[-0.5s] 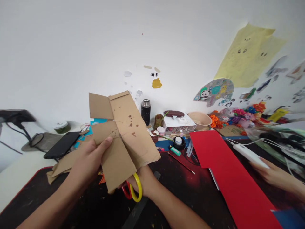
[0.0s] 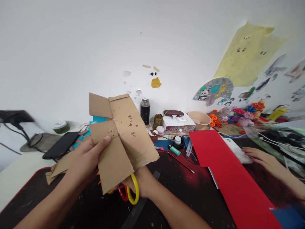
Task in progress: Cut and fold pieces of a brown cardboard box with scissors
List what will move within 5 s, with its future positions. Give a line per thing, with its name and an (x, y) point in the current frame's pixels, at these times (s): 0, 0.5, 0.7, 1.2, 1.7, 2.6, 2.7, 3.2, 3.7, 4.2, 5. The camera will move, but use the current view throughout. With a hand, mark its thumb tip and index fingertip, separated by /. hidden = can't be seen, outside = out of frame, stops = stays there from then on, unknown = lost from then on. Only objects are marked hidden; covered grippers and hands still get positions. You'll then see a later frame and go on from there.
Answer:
stained brown cardboard box sheet: (128, 123) (106, 108) (116, 120) (129, 143) (139, 138) (124, 130) (114, 122) (67, 99) (99, 111) (102, 112) (111, 116)
scissors with yellow and red handles: (131, 177) (134, 163) (141, 154) (144, 156) (154, 149) (147, 149) (145, 151) (130, 163) (129, 165) (126, 170) (124, 174)
small rectangular cardboard flap: (111, 155) (87, 142) (85, 149) (87, 168) (103, 159) (90, 171) (87, 164) (81, 136) (85, 146) (81, 155) (93, 156)
left hand: (116, 136)/(113, 138) (95, 126)/(91, 128) (97, 130)/(94, 133) (107, 145)/(112, 146) (109, 146)/(117, 142) (102, 135)/(104, 136) (95, 129)/(96, 130) (61, 116)/(60, 112) (78, 122)/(77, 119) (81, 124)/(80, 121) (93, 127)/(91, 127)
right hand: (110, 179)/(110, 165) (123, 161)/(121, 166) (134, 148)/(131, 155) (135, 149)/(132, 149) (147, 140)/(143, 137) (140, 147)/(134, 148) (140, 148)/(133, 151) (126, 172)/(117, 164) (124, 174)/(115, 163) (125, 185)/(109, 169) (112, 182)/(114, 188)

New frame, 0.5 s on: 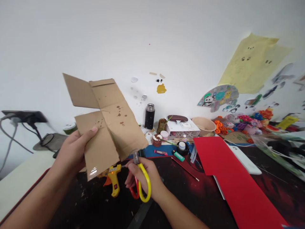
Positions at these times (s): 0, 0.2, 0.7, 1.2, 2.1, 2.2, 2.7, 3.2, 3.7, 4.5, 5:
stained brown cardboard box sheet: (115, 113) (124, 124) (135, 146) (144, 142) (130, 134) (122, 126) (81, 103) (108, 114) (111, 116) (119, 119) (125, 123)
scissors with yellow and red handles: (139, 167) (146, 157) (149, 160) (159, 153) (152, 153) (150, 155) (136, 166) (135, 168) (131, 172) (130, 177) (131, 176)
small rectangular cardboard flap: (97, 144) (95, 151) (97, 168) (110, 161) (99, 172) (96, 165) (90, 137) (93, 147) (91, 156) (102, 157) (107, 162)
left hand: (106, 129)/(101, 130) (107, 132)/(103, 136) (115, 147)/(120, 148) (117, 149)/(123, 144) (112, 138)/(112, 139) (106, 132)/(105, 133) (75, 119)/(74, 115) (89, 124)/(88, 121) (94, 127)/(92, 123) (103, 129)/(100, 130) (111, 134)/(108, 133)
right hand: (129, 164)/(126, 169) (140, 152)/(136, 159) (141, 153)/(138, 152) (152, 144)/(148, 141) (145, 151)/(140, 152) (146, 152)/(138, 155) (133, 175)/(123, 167) (131, 176)/(121, 165) (132, 187)/(115, 171) (120, 183)/(119, 190) (123, 177)/(121, 188)

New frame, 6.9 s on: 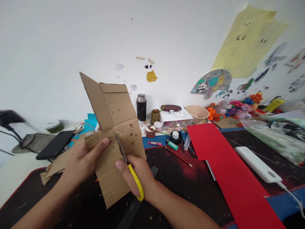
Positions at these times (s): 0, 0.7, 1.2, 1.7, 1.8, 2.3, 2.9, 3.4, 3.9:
stained brown cardboard box sheet: (127, 125) (130, 130) (130, 129) (129, 130) (129, 130) (129, 131) (133, 139) stops
scissors with yellow and red handles: (128, 164) (129, 161) (130, 160) (130, 160) (130, 160) (131, 160) (133, 159) (139, 154) (144, 147)
small rectangular cardboard flap: (111, 168) (115, 174) (117, 173) (116, 173) (116, 173) (115, 173) (81, 146) (64, 157) (64, 157)
left hand: (110, 138)/(111, 137) (115, 141)/(113, 134) (117, 141)/(113, 138) (118, 140)/(114, 136) (118, 140)/(115, 136) (118, 140)/(115, 137) (76, 125)/(75, 130) (71, 126)/(58, 120) (124, 130)/(118, 135)
right hand: (115, 163)/(114, 168) (116, 162)/(117, 168) (118, 158)/(119, 166) (118, 158)/(119, 166) (118, 158)/(119, 166) (119, 157)/(120, 168) (123, 154)/(127, 166) (131, 147)/(130, 157) (138, 140)/(135, 150)

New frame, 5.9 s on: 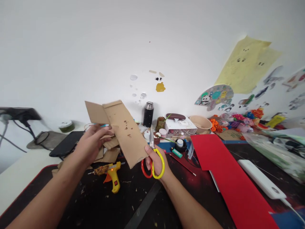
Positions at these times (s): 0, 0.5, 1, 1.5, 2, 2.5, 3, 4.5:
stained brown cardboard box sheet: (123, 128) (107, 129) (77, 128) (88, 135) (92, 136) stops
scissors with yellow and red handles: (152, 148) (150, 151) (142, 155) (142, 158) (144, 156) stops
right hand: (146, 145)/(147, 153) (143, 148)/(144, 155) (144, 153)/(130, 155) (136, 154)/(132, 159) (137, 152)/(134, 160) (136, 151)/(134, 159) (135, 153)/(135, 160) (137, 152)/(141, 163)

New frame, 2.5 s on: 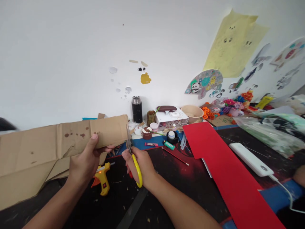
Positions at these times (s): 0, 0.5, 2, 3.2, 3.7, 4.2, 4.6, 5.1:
stained brown cardboard box sheet: (58, 141) (58, 141) (57, 144) hidden (65, 146) (64, 146) (62, 146) (61, 147)
right hand: (122, 151)/(123, 159) (120, 152)/(123, 159) (125, 151)/(130, 161) (118, 156)/(123, 153) (124, 149)/(128, 159) unknown

